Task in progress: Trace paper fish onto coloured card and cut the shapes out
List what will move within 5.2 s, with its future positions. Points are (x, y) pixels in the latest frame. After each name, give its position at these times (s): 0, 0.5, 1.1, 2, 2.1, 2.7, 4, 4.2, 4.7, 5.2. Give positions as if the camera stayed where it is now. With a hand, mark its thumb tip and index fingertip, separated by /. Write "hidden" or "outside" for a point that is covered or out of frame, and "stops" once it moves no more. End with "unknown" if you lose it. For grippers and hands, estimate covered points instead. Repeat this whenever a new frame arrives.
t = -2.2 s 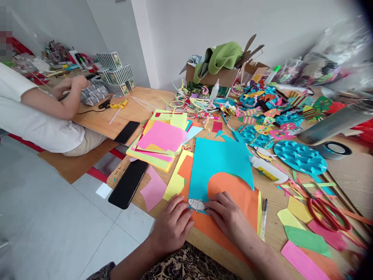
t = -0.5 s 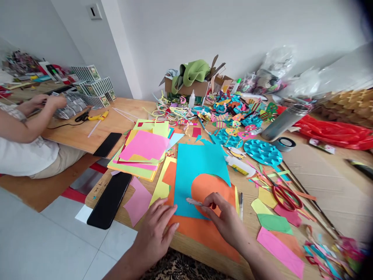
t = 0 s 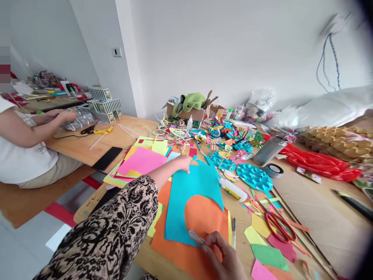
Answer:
small white paper fish template: (196, 237) (196, 242) (202, 207) (201, 207) (200, 207) (202, 206) (202, 198) (201, 197) (202, 198) (204, 199)
turquoise card sheet with a round cutout: (192, 191) (192, 186) (178, 179) stops
left hand: (193, 170)/(194, 162) (192, 156)/(189, 155) (164, 174)/(156, 173) (188, 213)/(196, 210) (187, 212)/(196, 209) (190, 213)/(199, 207) (197, 214)/(200, 201) stops
right hand: (204, 241)/(207, 251) (205, 246)/(208, 255) (212, 204)/(212, 208) (211, 203)/(209, 205) (210, 207)/(208, 205) (212, 208)/(209, 207) (216, 199)/(208, 200) (215, 201)/(206, 202) (217, 203)/(207, 202) (219, 198)/(211, 197)

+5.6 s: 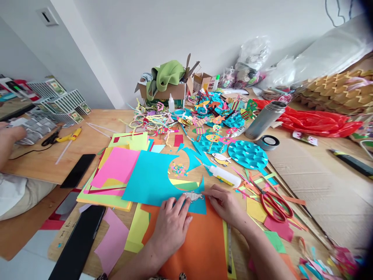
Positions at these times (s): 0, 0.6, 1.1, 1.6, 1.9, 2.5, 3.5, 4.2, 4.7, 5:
clear pen with black tip: (229, 248) (229, 248) (229, 248) (229, 248) (229, 248) (229, 248) (224, 198) (204, 183) (200, 184) (199, 184)
left hand: (190, 216)/(191, 200) (189, 216)/(191, 200) (189, 215)/(191, 199) (190, 216)/(191, 199) (190, 217)/(192, 200) (197, 212)/(196, 198) (199, 217)/(196, 197) (200, 222)/(195, 197) stops
right hand: (210, 195)/(200, 195) (211, 194)/(203, 192) (213, 195)/(202, 195) (211, 198)/(199, 196) (212, 198)/(199, 196) (230, 193)/(232, 194) (212, 182)/(206, 174) (190, 186)/(192, 188) (189, 186)/(188, 190) (189, 186)/(189, 190)

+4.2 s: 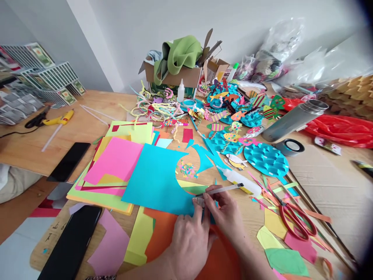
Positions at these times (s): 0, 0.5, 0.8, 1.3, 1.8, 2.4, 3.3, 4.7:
clear pen with black tip: (220, 190) (215, 191) (214, 191) (214, 190) (216, 190) (220, 190) (222, 190) (228, 189)
left hand: (210, 232)/(206, 204) (209, 231)/(204, 205) (209, 230)/(204, 205) (210, 232)/(204, 206) (208, 231)/(205, 204) (208, 230)/(204, 204) (210, 225)/(208, 206) (214, 225)/(209, 205)
right hand: (204, 193)/(205, 195) (203, 193)/(201, 196) (203, 193)/(201, 196) (202, 193)/(200, 196) (205, 191)/(203, 195) (209, 190)/(207, 195) (211, 191)/(210, 195) (216, 190)/(215, 194)

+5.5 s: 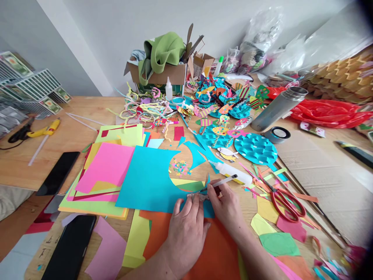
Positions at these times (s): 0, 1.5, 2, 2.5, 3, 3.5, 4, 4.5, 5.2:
clear pen with black tip: (220, 184) (220, 182) (219, 181) (220, 183) (222, 184) (225, 183) (226, 183) stops
right hand: (209, 185)/(209, 189) (210, 185)/(209, 189) (211, 186)/(210, 190) (212, 189)/(210, 190) (213, 189)/(211, 192) (215, 189)/(213, 191) (216, 189)/(215, 190) (218, 188)/(217, 191) (218, 189)/(219, 193)

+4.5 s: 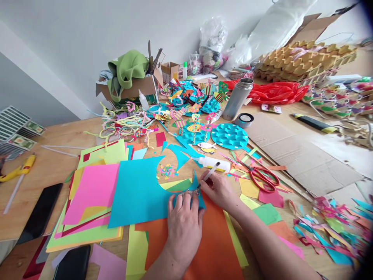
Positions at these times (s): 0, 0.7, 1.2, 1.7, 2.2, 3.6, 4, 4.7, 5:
clear pen with black tip: (209, 174) (210, 176) (213, 179) (213, 180) (213, 180) (212, 181) (212, 182) (217, 179) (204, 175)
right hand: (202, 181)/(202, 184) (203, 182)/(204, 185) (204, 185)/(206, 187) (204, 185)/(206, 187) (204, 185)/(207, 188) (203, 189)/(206, 190) (203, 189)/(207, 191) (204, 183)/(207, 190) (190, 181)/(192, 186)

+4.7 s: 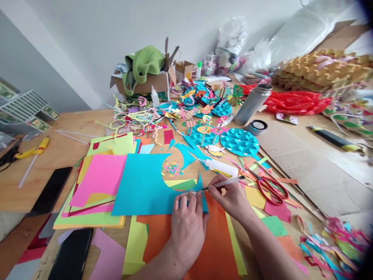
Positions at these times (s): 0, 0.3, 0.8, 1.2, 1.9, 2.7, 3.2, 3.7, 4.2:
clear pen with black tip: (224, 183) (212, 177) (188, 174) (188, 176) (187, 176) (185, 178) (184, 179) (193, 170) (235, 187)
left hand: (206, 212)/(201, 193) (208, 213)/(197, 193) (208, 213)/(197, 197) (206, 213)/(198, 198) (205, 213)/(198, 198) (203, 213)/(198, 200) (203, 213)/(199, 200) (205, 213)/(197, 200) (189, 212)/(197, 194)
right hand: (210, 185)/(212, 192) (196, 181)/(198, 186) (179, 181)/(184, 187) (179, 182)/(185, 189) (179, 182)/(185, 189) (178, 185)/(183, 191) (177, 185)/(183, 193) (181, 175)/(185, 183) (215, 187)/(218, 187)

